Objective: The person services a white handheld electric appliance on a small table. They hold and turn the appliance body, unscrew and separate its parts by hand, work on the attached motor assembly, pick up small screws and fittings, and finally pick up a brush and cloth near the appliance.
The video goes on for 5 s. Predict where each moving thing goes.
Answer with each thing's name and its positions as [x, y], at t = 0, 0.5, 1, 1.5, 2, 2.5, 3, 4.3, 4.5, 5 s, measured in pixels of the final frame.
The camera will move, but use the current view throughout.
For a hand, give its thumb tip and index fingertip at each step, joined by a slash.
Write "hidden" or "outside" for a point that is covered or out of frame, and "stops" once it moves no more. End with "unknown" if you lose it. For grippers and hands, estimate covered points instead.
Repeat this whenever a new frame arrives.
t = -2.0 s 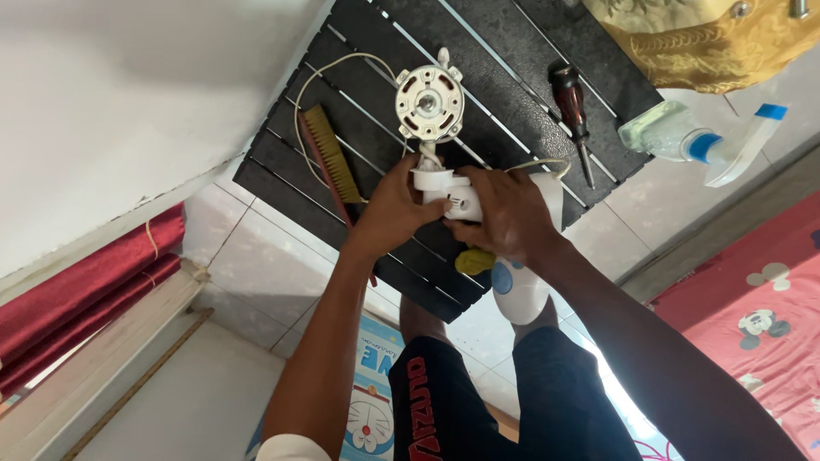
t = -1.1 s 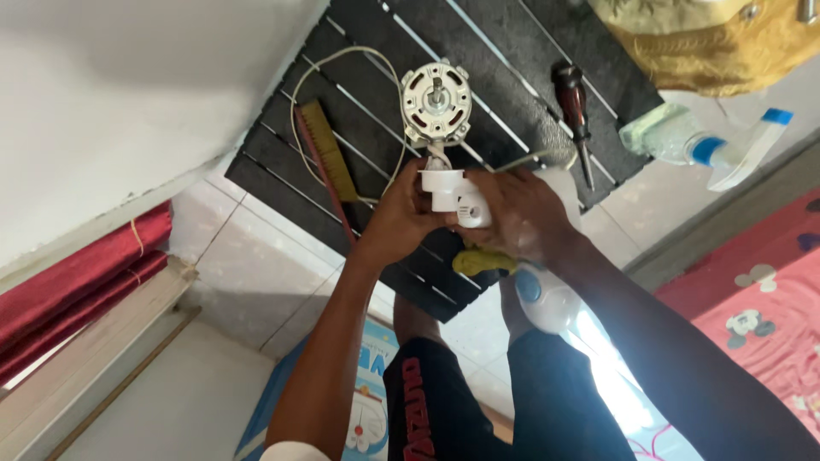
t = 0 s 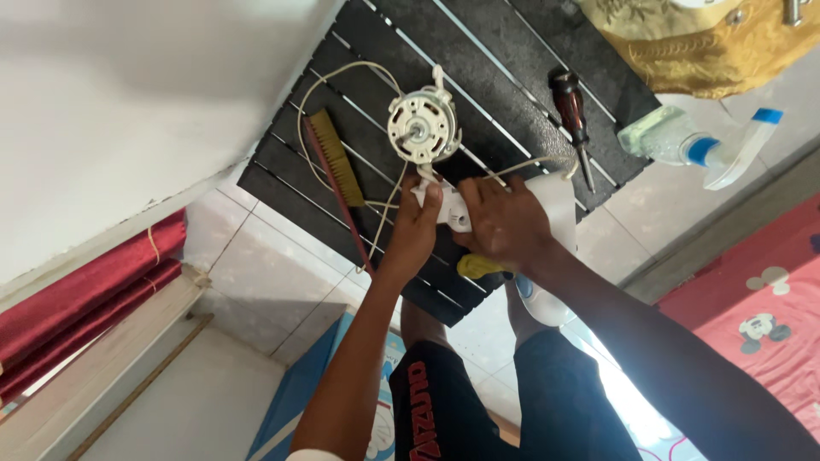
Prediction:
white plastic fan stand: [551, 205] [547, 201] [552, 191] [555, 190] [560, 185] [528, 185] [533, 192] [531, 188] stops
metal fan motor: [423, 127] [418, 124] [423, 110] [428, 107] [426, 104] [413, 109] [421, 120] [436, 114] stops
left hand: [434, 185]/[435, 176] [437, 191]/[439, 186] [441, 178]/[434, 177] [462, 203]/[441, 173] [445, 171]/[440, 175] [417, 171]/[427, 175] [425, 180]/[433, 176] [429, 168]/[434, 166] [425, 176]/[429, 172] [412, 197]/[403, 191]
right hand: [458, 236]/[470, 199] [451, 236]/[464, 191] [459, 224]/[471, 179] [469, 220]/[474, 180] [462, 223]/[464, 164] [538, 228]/[566, 167] [538, 246]/[562, 173] [556, 231]/[596, 181] [544, 226]/[583, 176] [544, 219]/[562, 176]

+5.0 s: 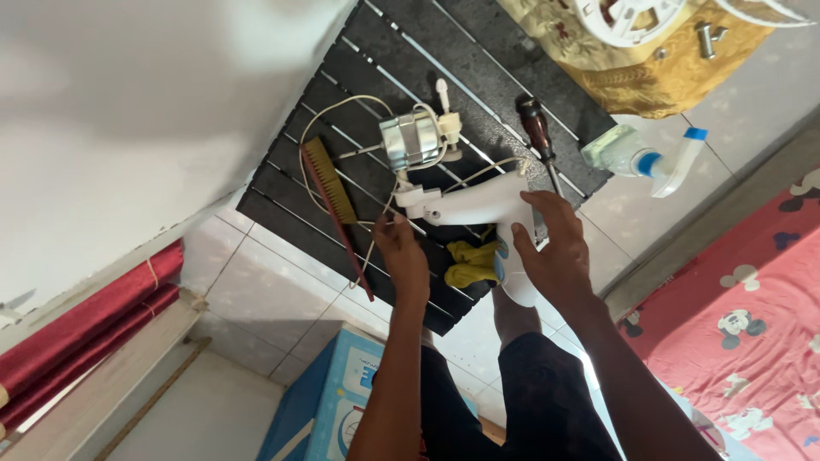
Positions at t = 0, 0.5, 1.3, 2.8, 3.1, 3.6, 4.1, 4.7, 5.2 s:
small metal bolt: [706, 40] [706, 40] [706, 40] [706, 40] [706, 40] [695, 46] [629, 150] [447, 265] [438, 255]
left hand: [398, 216]/[390, 211] [401, 180]/[417, 179] [399, 181]/[417, 178] [601, 162]/[596, 142] [669, 110]/[667, 88] [656, 114]/[658, 100] [616, 158]/[617, 126] [439, 275]/[440, 264] [440, 267]/[437, 241]
right hand: [517, 231]/[529, 193] [504, 229]/[530, 182] [504, 231]/[528, 182] [630, 160]/[639, 145] [716, 80]/[732, 66] [690, 69]/[698, 61] [646, 153]/[664, 139] [458, 261]/[454, 251] [458, 243]/[442, 251]

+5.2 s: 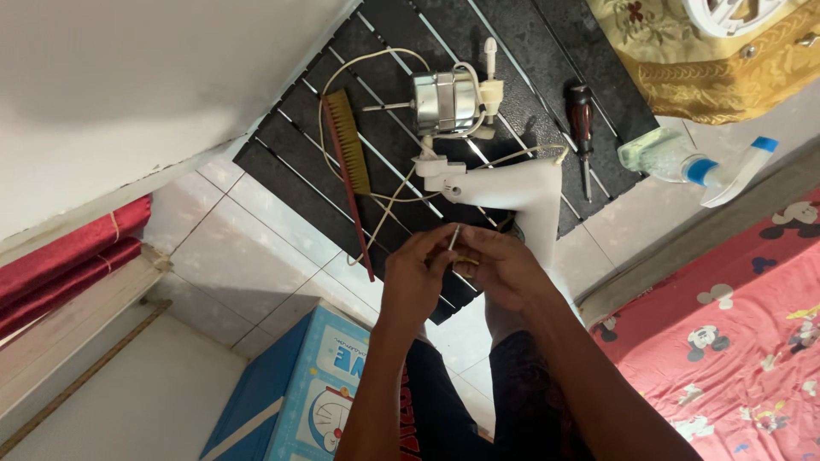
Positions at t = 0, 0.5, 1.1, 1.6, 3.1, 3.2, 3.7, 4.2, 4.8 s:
small metal bolt: [454, 238] [455, 227] [451, 200] [453, 195] [453, 199] [452, 199] [450, 197] hidden hidden
left hand: [455, 252]/[456, 223] [461, 237]/[455, 225] [452, 210]/[445, 205] [456, 194]/[445, 193] [455, 207]/[453, 193] [456, 207]/[456, 193] [449, 208]/[448, 196] [450, 213]/[453, 192] [445, 213]/[452, 187]
right hand: [473, 228]/[453, 234] [471, 237]/[460, 231] [467, 216]/[463, 160] [458, 210]/[455, 158] [457, 214]/[460, 156] [453, 211]/[461, 156] [448, 213]/[467, 163] stops

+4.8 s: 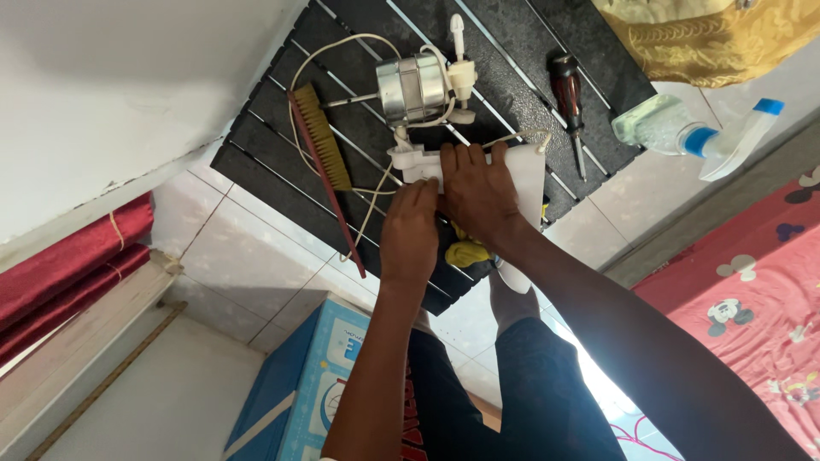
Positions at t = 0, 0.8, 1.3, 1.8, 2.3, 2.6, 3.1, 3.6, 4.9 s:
left hand: [428, 204]/[433, 176] [427, 205]/[432, 175] [429, 207]/[434, 186] [433, 203]/[424, 185] [428, 206]/[436, 177] [408, 199]/[399, 177] [442, 193]/[415, 164] [464, 197]/[417, 159] [456, 183]/[437, 162]
right hand: [435, 199]/[449, 149] [435, 199]/[448, 150] [437, 192]/[448, 150] [430, 199]/[449, 153] [440, 189]/[449, 147] [425, 197]/[449, 141] [452, 207]/[434, 179] [449, 194]/[443, 185] [435, 190]/[460, 192]

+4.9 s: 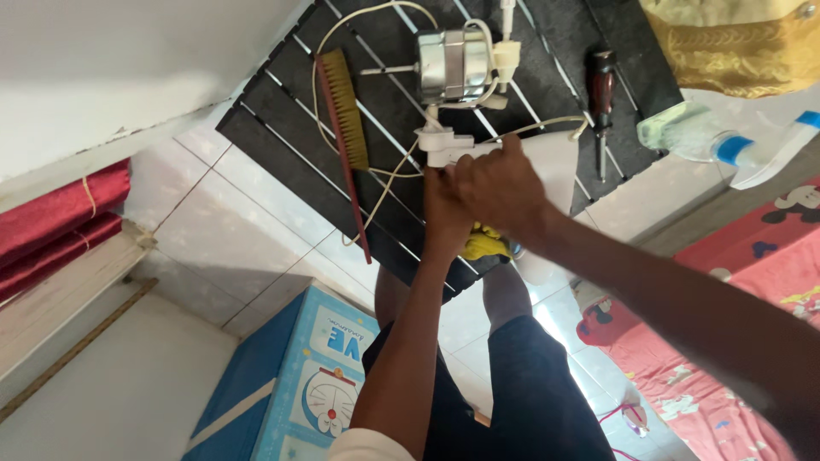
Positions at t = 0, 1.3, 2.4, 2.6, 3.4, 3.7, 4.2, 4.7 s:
screwdriver with dark red handle: [601, 101] [601, 101] [601, 101] [599, 82] [538, 202] [419, 269] [408, 245] [420, 239]
left hand: [477, 173]/[457, 149] [484, 187]/[458, 143] [476, 190]/[456, 156] [470, 200]/[460, 200] [515, 250]/[495, 184] [432, 283]/[414, 251] [418, 263]/[396, 237] [430, 257]/[412, 231]
right hand: [455, 177]/[480, 182] [463, 181]/[478, 176] [473, 180]/[485, 171] [609, 112]/[602, 120] [576, 219]/[575, 194] [461, 264]/[456, 232] [470, 199]/[452, 196] [467, 188]/[473, 159]

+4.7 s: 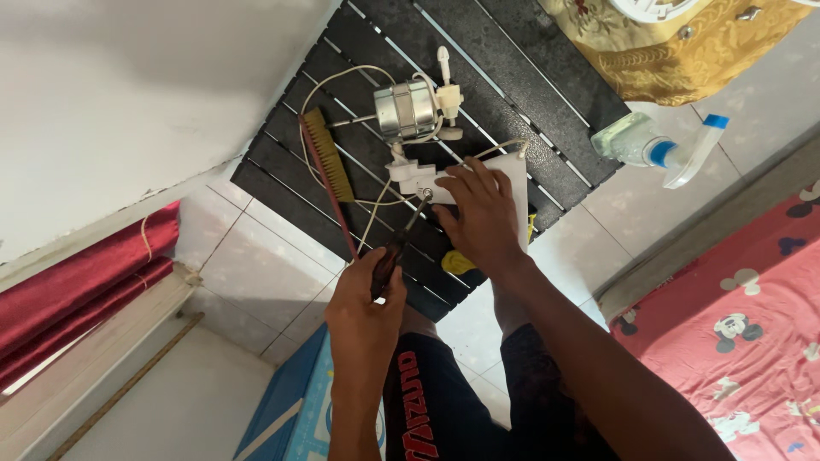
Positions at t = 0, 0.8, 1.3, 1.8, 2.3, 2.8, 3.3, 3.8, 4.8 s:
screwdriver with dark red handle: [392, 256] [411, 232] [425, 215] [424, 217] [418, 214] [423, 214] [423, 208] [419, 216] [417, 220]
left hand: [396, 270]/[380, 250] [427, 264]/[423, 238] [423, 259]/[424, 216] [437, 241]/[411, 210] [417, 242]/[394, 235] [426, 246]/[419, 229] [425, 246]/[426, 217] [425, 244]/[430, 217] [443, 241]/[417, 185]
right hand: [438, 210]/[439, 185] [427, 206]/[430, 190] [430, 209]/[431, 163] [443, 235]/[443, 216] [440, 189]/[419, 183] [448, 185]/[418, 183] stops

